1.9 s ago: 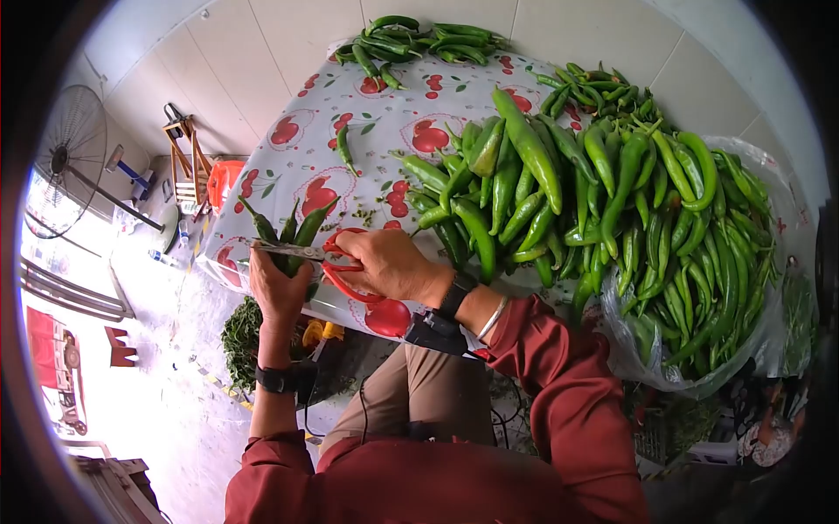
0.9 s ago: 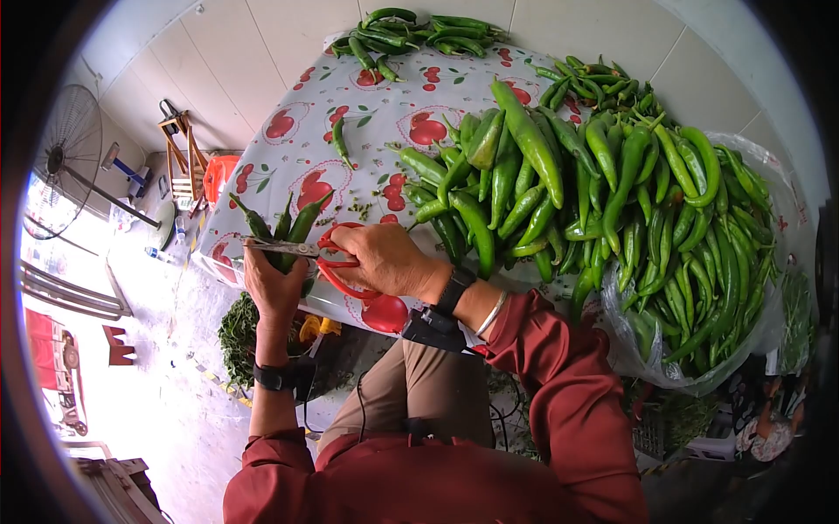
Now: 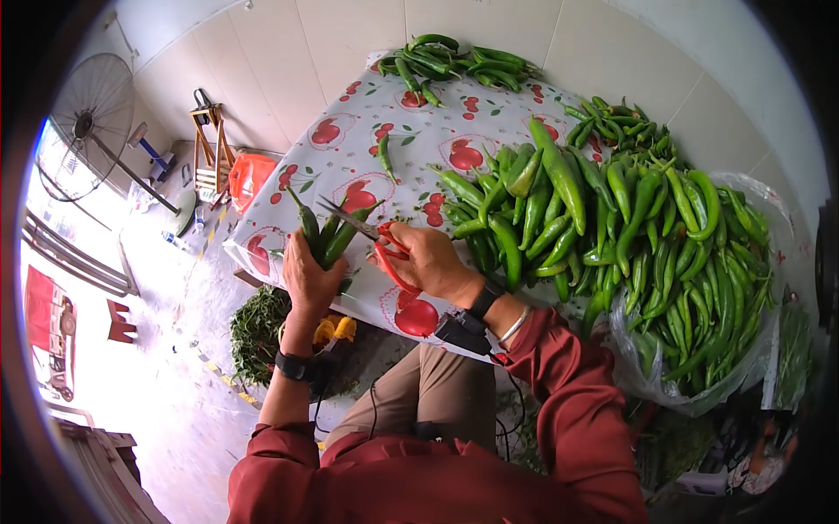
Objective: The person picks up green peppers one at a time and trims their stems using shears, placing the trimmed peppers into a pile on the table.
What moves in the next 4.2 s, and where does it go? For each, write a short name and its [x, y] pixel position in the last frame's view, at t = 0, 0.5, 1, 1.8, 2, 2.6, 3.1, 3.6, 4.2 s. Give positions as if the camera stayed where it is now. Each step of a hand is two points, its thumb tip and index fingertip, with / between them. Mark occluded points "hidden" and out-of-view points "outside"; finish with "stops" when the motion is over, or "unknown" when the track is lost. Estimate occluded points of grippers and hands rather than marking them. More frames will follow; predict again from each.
red-handled shears: [375, 234] [384, 225] [392, 216] [368, 250] [369, 250] [371, 250] [368, 250] [369, 250] [382, 228]
bunch of three green peppers: [326, 240] [307, 234] [372, 99] [470, 119] [469, 116] [481, 146] [469, 149] stops
small thin green pepper: [384, 155] [384, 155] [384, 155] [384, 155] [384, 155] [384, 155] [384, 155] [363, 135] [276, 210]
left hand: [337, 254]/[310, 230] [322, 246]/[301, 225] [395, 125]/[389, 111] [494, 130]/[477, 132] [487, 131]/[466, 126] [492, 143]/[469, 142] [395, 137]/[381, 141] [371, 129]/[366, 124] [256, 202]/[261, 213]
right hand: [372, 261]/[394, 247] [381, 250]/[398, 235] [383, 244]/[403, 232] [385, 272]/[394, 248] [383, 272]/[391, 246] [387, 271]/[393, 248] [384, 272]/[390, 247] [385, 271]/[391, 246] [381, 250]/[396, 242]

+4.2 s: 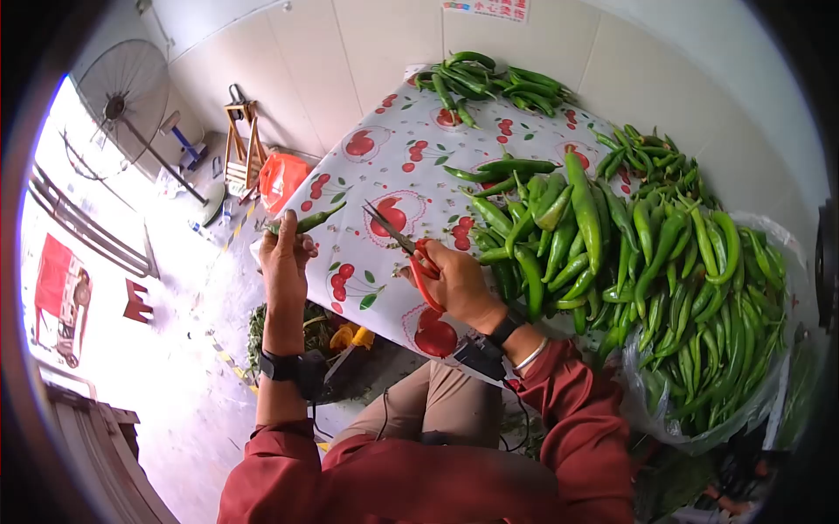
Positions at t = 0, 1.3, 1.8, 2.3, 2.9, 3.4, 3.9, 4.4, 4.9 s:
red-handled shears: [410, 249] [400, 261] [395, 265] [394, 272] [397, 265] [396, 267] [418, 241] stops
small thin green pepper: [308, 223] [320, 237] [323, 198] hidden hidden hidden hidden hidden hidden
left hand: [288, 213]/[293, 223] [301, 225]/[306, 230] [290, 183]/[294, 191] [444, 157]/[440, 129] [323, 226]/[336, 243] [337, 233]/[342, 249] stops
right hand: [407, 271]/[423, 264] [399, 285]/[414, 277] [406, 286]/[418, 274] [404, 290]/[414, 275] [403, 284]/[414, 269] [404, 285]/[417, 272] [415, 260]/[419, 261] stops

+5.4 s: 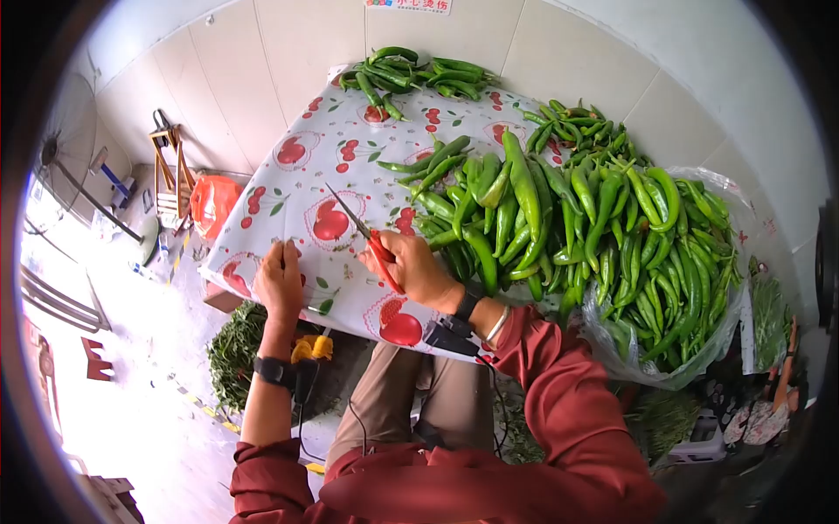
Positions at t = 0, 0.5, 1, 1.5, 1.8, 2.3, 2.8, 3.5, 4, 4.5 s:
red-handled shears: [368, 236] [392, 231] [395, 227] [388, 238] [387, 237] [385, 251] [393, 240] [388, 236] [370, 250] [373, 238]
heap of curved green peppers: [380, 75] [380, 75] [380, 75] [384, 83] [386, 82] [384, 87] [361, 110] [359, 130] [373, 125] [373, 125]
left hand: [288, 244]/[293, 259] [335, 89]/[332, 80] [410, 49]/[401, 44] [411, 65]/[396, 66] [414, 65]/[401, 64] [409, 75]/[397, 73] [377, 97]/[373, 91] [355, 123]/[346, 118] [434, 89]/[448, 62] [455, 92]/[450, 65]
right hand: [363, 257]/[377, 258] [379, 245]/[375, 250] [385, 230]/[377, 235] [380, 240]/[369, 248] [380, 238]/[370, 245] [377, 258]/[367, 252] [382, 246]/[376, 243] [381, 243]/[378, 240] [370, 249]/[365, 254] [381, 244]/[374, 244]

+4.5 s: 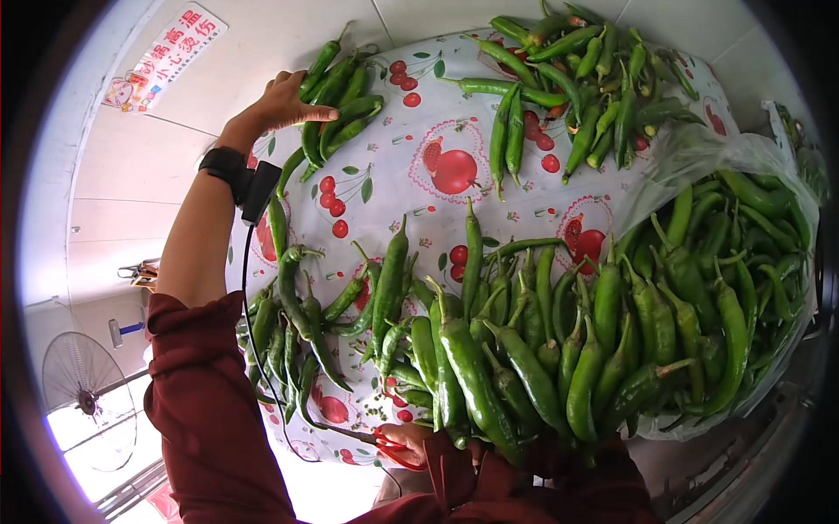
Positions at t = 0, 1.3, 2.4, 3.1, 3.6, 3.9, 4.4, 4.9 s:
red-handled shears: [372, 439] [377, 443] [375, 442] [375, 443] [371, 444] [374, 445] [379, 442] [392, 453]
bunch of long green peppers: [337, 98] [325, 129] [275, 278] [260, 257] stops
long pointed green pepper: [389, 278] [389, 278] [389, 278] [389, 278] [407, 243] [413, 248] [392, 250] [392, 250]
left hand: [333, 122]/[302, 69] [310, 177]/[300, 117] [259, 346]/[234, 280] [368, 303]/[366, 258] [420, 278]/[405, 240] [363, 266]/[357, 225] [274, 419]/[290, 431] [313, 427]/[315, 431]
right hand: [382, 443]/[376, 442] [381, 450]/[377, 443] [378, 460]/[380, 444] [378, 456]/[376, 440] [375, 455]/[372, 440] [381, 457]/[377, 441] stops

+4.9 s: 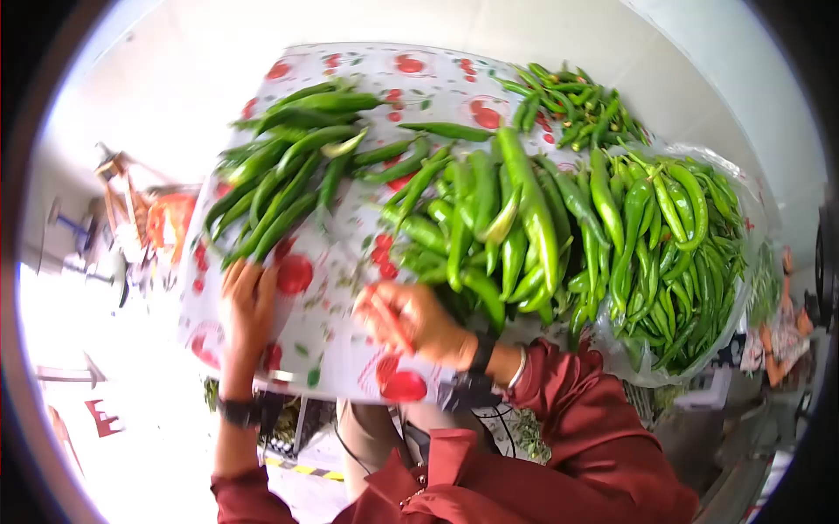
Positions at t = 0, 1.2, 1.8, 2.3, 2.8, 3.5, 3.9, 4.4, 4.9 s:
red-handled shears: [378, 304] [342, 294] [341, 292] [346, 298] [340, 293] [349, 287] [351, 287] stops
large thick green pepper: hidden hidden hidden hidden hidden [284, 247] [289, 224] [292, 227] [289, 306]
left hand: [267, 272]/[264, 282] [267, 298]/[261, 310] [260, 294]/[256, 309] [259, 294]/[257, 309] [262, 293]/[260, 306] [271, 277]/[258, 251] [276, 255]/[260, 226] [270, 255]/[265, 240] [274, 336]/[261, 313]
right hand: [361, 318]/[357, 316] [345, 329]/[362, 321] [342, 325]/[356, 314] [345, 333]/[358, 322] [342, 326]/[358, 313] [346, 324]/[365, 326] [346, 324]/[363, 322] [347, 317]/[360, 318] [352, 312]/[355, 317]

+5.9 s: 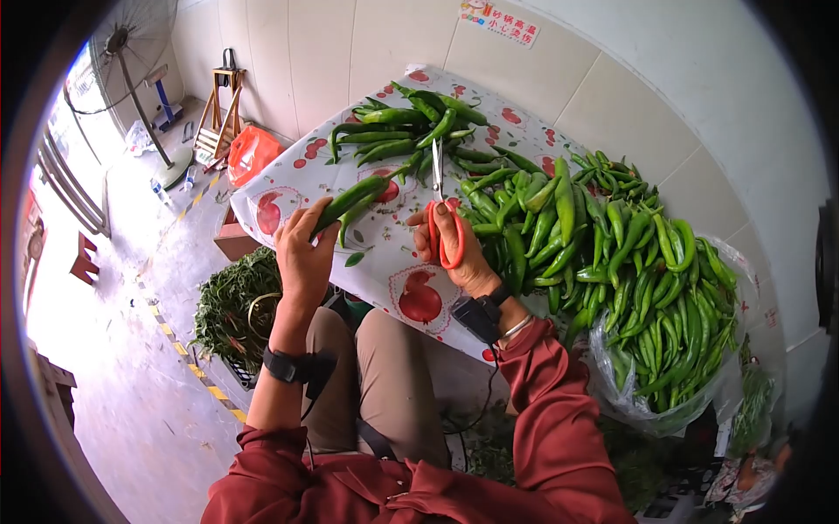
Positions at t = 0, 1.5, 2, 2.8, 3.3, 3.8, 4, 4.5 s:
red-handled shears: [438, 196] [423, 206] [428, 203] [446, 195] [445, 195] [420, 205] [416, 208] [413, 205]
large thick green pepper: [347, 200] [361, 207] [369, 208] [361, 197] [364, 195] [335, 207] [323, 204] [338, 209]
left hand: [337, 229]/[330, 203] [345, 236]/[340, 203] [350, 240]/[347, 206] [344, 221]/[336, 197] [349, 215]/[347, 195] [328, 233]/[324, 203] [316, 230]/[310, 198] [330, 234]/[322, 204]
right hand: [444, 203]/[414, 223] [412, 227]/[401, 222] [424, 221]/[405, 220] [437, 204]/[422, 222] [440, 202]/[425, 222] [406, 228]/[410, 216] [400, 235]/[410, 220] [402, 235]/[413, 221]

